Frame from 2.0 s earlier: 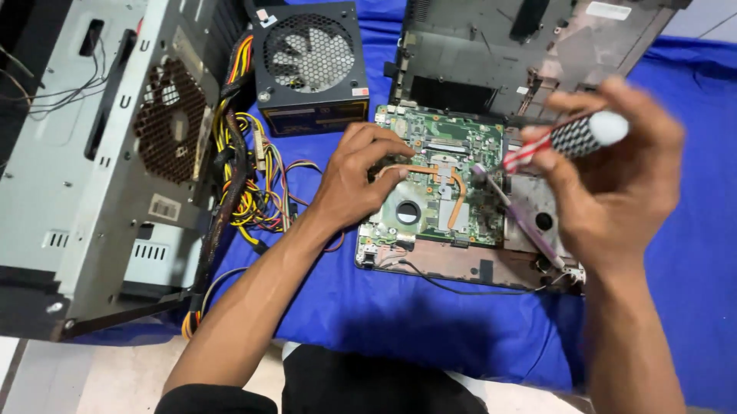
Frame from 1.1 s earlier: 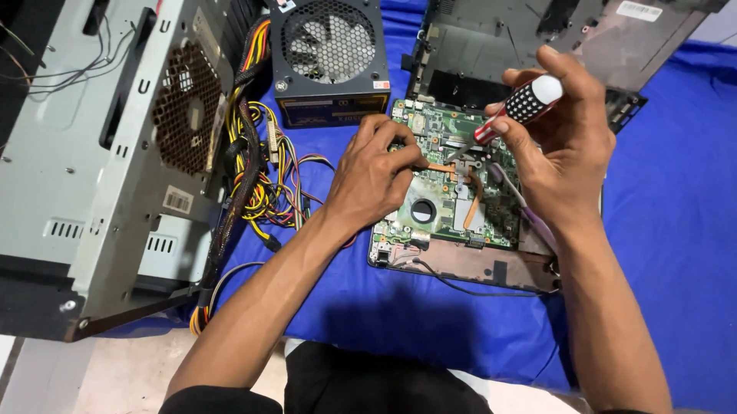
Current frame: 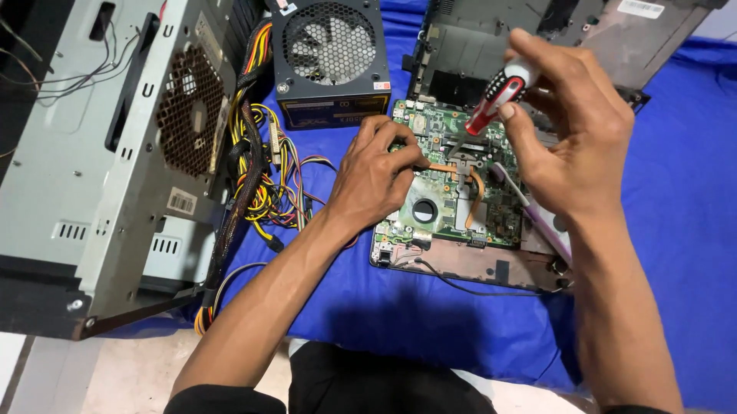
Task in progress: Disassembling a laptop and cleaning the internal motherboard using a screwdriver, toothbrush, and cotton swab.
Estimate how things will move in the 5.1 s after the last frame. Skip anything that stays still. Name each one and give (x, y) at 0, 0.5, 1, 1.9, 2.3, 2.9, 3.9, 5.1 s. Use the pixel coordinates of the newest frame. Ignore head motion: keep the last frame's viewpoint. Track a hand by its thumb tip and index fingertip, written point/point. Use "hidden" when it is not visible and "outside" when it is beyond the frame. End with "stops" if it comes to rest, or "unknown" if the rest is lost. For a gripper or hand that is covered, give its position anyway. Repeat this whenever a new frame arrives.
right hand: (508, 109)/(517, 38) (482, 111)/(498, 46) (508, 94)/(515, 34) (527, 93)/(523, 31) (527, 88)/(525, 35) (525, 101)/(524, 36) (519, 111)/(521, 44) (491, 100)/(509, 47)

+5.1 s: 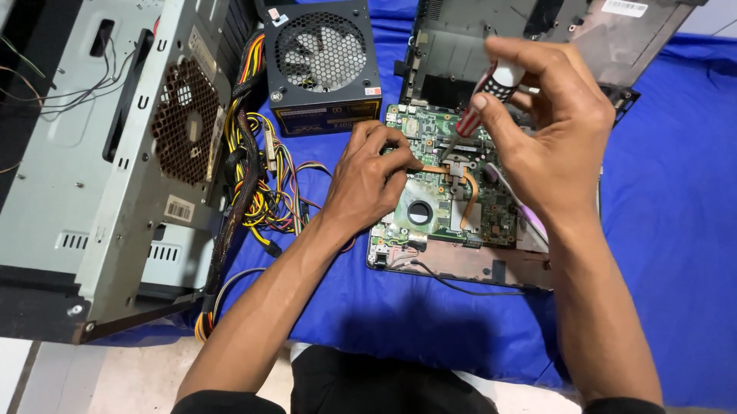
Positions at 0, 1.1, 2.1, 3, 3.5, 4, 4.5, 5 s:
screwdriver with stars-and-stripes handle: (473, 115) (628, 151) (620, 158) (635, 160) (668, 172) (554, 206) (542, 205) (522, 215)
copper heat pipe heatsink: (454, 176) (455, 175) (457, 174) (439, 182) (430, 198) (457, 229) stops
left hand: (397, 172)/(415, 169) (413, 167)/(415, 164) (412, 167)/(421, 156) (405, 193)/(404, 180) (398, 211)/(394, 198) (456, 240)/(462, 221) stops
right hand: (476, 100)/(490, 48) (615, 154)/(633, 118) (605, 159)/(622, 124) (617, 157)/(643, 124) (680, 141)/outside (562, 204)/(635, 169) (549, 208)/(617, 174) (508, 221)/(570, 187)

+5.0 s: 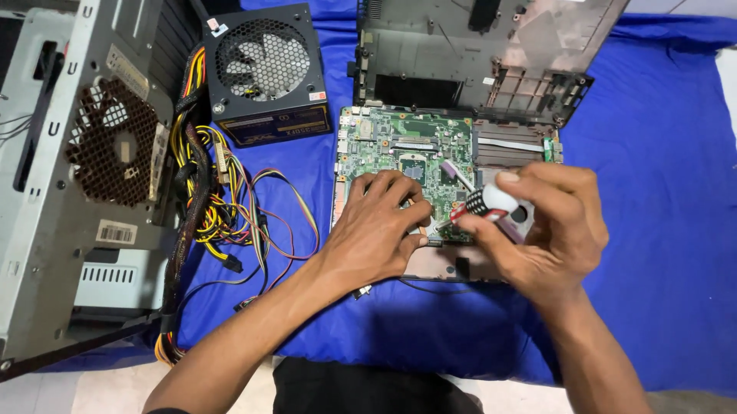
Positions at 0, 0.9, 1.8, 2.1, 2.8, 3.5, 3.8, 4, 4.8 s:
screwdriver with stars-and-stripes handle: (469, 212) (472, 216) (616, 141) (625, 143) (713, 155) (676, 145) (594, 164) (663, 151) (591, 175)
copper heat pipe heatsink: (419, 233) (419, 241) (420, 238) (434, 231) (441, 217) (433, 200) (434, 199) (429, 196) (413, 230)
left hand: (416, 240)/(422, 221) (421, 240)/(427, 221) (423, 242)/(422, 223) (426, 241)/(428, 220) (422, 237)/(428, 218) (402, 243)/(415, 194) (404, 240)/(416, 192) (403, 238)/(411, 188) (389, 233)/(396, 194)
right hand: (459, 218)/(510, 180) (463, 211)/(489, 165) (690, 78)/(704, 45) (692, 106)/(696, 93) outside (642, 144)/(725, 98) (551, 162)/(610, 130) (618, 147)/(705, 115) (577, 176)/(596, 153)

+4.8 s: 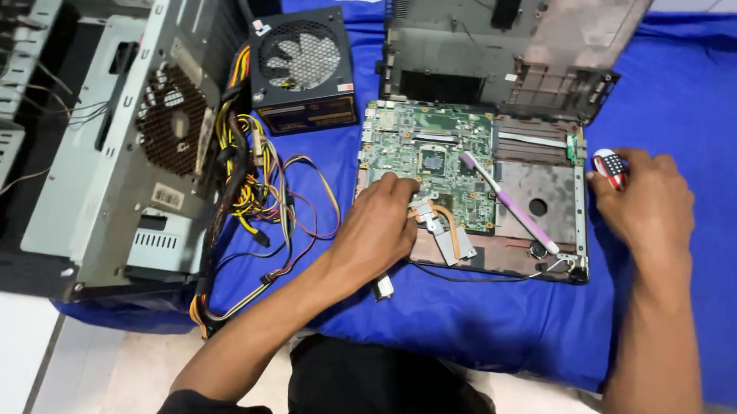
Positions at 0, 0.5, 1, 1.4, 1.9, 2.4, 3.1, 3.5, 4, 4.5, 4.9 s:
screwdriver with stars-and-stripes handle: (615, 178) (614, 179) (625, 195) stops
copper heat pipe heatsink: (425, 214) (395, 197) (473, 184) (656, 157) (639, 199) (632, 186) stops
purple and white toothbrush: (510, 204) (510, 204) (510, 204) (510, 204) (510, 204) (504, 210) (517, 265) (524, 254) (532, 240) stops
left hand: (404, 221)/(413, 185) (374, 208)/(380, 183) (452, 196)/(466, 168) (442, 159)/(452, 130) (411, 171)/(417, 162) (409, 181)/(412, 174) (383, 171)/(388, 137) (379, 164)/(384, 130) (369, 146)/(377, 126) (355, 61)/(355, 32) (363, 47)/(364, 29)
right hand: (600, 179)/(621, 156) (602, 177)/(624, 155) (500, 208)/(493, 181) (699, 172)/(685, 154) (671, 185)/(677, 169) (506, 225)/(505, 206) (522, 284)/(515, 253) (531, 269)/(521, 242) (530, 249)/(528, 228) (533, 244)/(532, 226) (534, 241)/(536, 225)

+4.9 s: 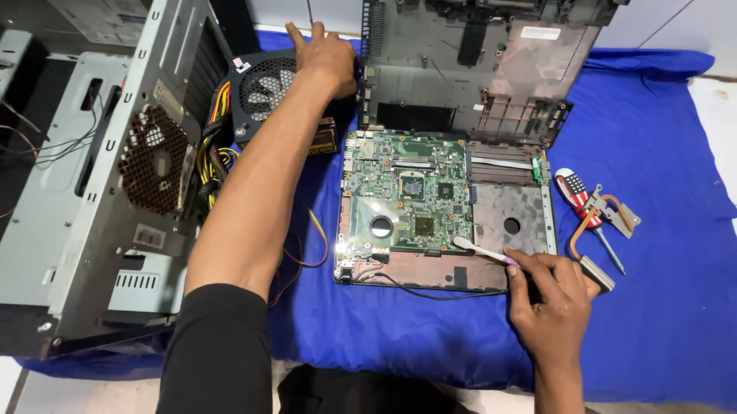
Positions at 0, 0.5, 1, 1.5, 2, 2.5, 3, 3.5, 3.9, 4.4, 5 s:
purple and white toothbrush: (510, 261) (512, 262) (511, 263) (482, 249) (437, 233) (425, 249) (426, 243) (423, 251) (424, 252) (399, 239) (378, 234)
left hand: (339, 84)/(339, 68) (347, 89)/(342, 76) (343, 87)/(339, 78) (398, 213)/(404, 199) (375, 198)/(385, 187) (368, 207)/(378, 201) (380, 236)/(377, 233) (375, 241)/(373, 227) (375, 254)/(373, 239) (336, 204)/(341, 186) (355, 199)/(352, 180)
right hand: (512, 267)/(512, 252) (513, 268)/(512, 254) (511, 269)/(512, 253) (495, 270)/(488, 247) (438, 257)/(438, 232) (425, 275)/(426, 249) (430, 273)/(427, 242) (427, 281)/(426, 252) (428, 279)/(426, 252) (405, 261)/(401, 236) (373, 260)/(376, 235)

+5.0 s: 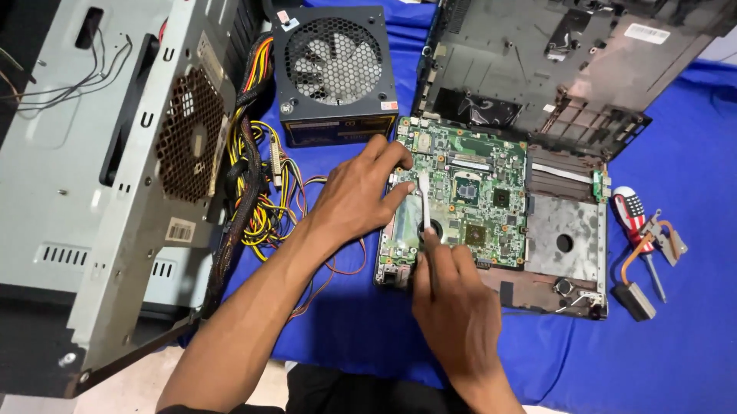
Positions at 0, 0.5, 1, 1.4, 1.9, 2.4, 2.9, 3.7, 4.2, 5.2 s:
purple and white toothbrush: (428, 231) (433, 237) (481, 183) (489, 191) (493, 187) (506, 200) (533, 198) (519, 196) (541, 184) (572, 175)
right hand: (423, 260)/(428, 233) (429, 266)/(433, 239) (503, 191)/(483, 182) (515, 199)/(496, 196) (519, 194)/(497, 192) (531, 206)/(514, 203) (562, 212)/(542, 193) (545, 214)/(525, 198) (571, 208)/(552, 185) (596, 192)/(583, 172)

